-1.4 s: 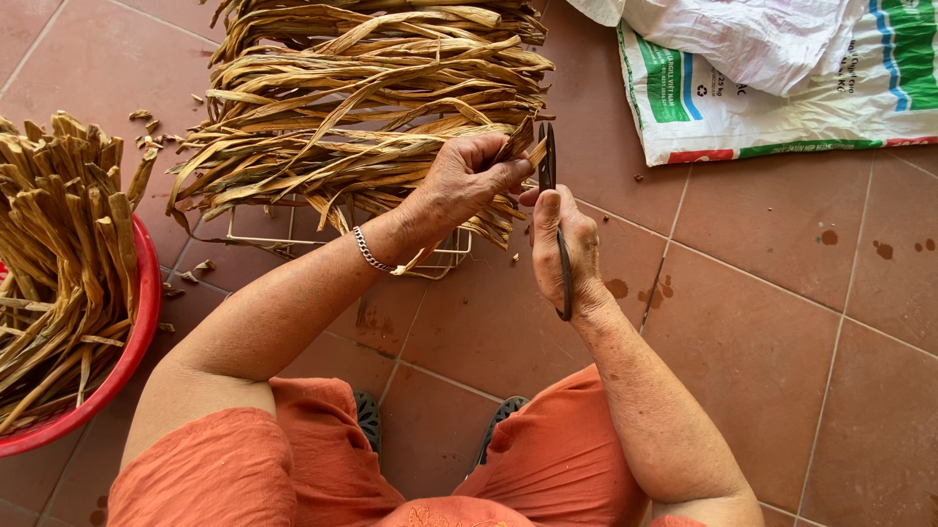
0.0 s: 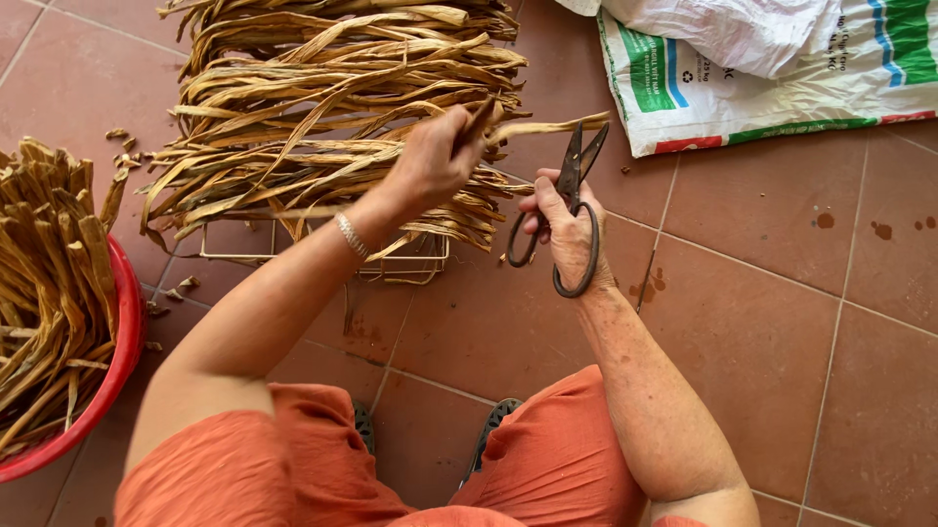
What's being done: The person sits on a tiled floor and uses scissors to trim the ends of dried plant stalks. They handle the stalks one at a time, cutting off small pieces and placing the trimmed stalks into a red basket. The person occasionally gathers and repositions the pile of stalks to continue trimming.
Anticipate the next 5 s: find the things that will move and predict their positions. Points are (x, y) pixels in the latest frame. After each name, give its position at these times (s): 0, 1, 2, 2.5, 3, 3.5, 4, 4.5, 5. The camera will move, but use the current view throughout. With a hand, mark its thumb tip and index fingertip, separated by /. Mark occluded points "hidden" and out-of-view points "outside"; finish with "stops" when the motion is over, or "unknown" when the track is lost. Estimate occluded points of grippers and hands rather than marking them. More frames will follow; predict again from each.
black metal scissors: (567, 193) (523, 191) (521, 195) (610, 179) (611, 189) (527, 203) (524, 192) (558, 191) (604, 187)
small bunch of dried stalks: (481, 129) (467, 126) (474, 135) (447, 115) (472, 178) (439, 123) (465, 137) (475, 143) (496, 183)
left hand: (482, 141)/(477, 144) (489, 143)/(497, 132) (492, 153)/(508, 151) (458, 135)/(465, 134) (477, 189)/(463, 194) (458, 139)/(464, 146) (481, 151)/(485, 153) (492, 158)/(501, 156) (480, 194)/(484, 181)
right hand: (552, 177)/(541, 175) (510, 183)/(496, 175) (520, 197)/(501, 188) (657, 162)/(582, 161) (647, 176)/(581, 173) (527, 181)/(501, 193) (515, 176)/(503, 189) (576, 174)/(531, 190) (640, 169)/(576, 175)

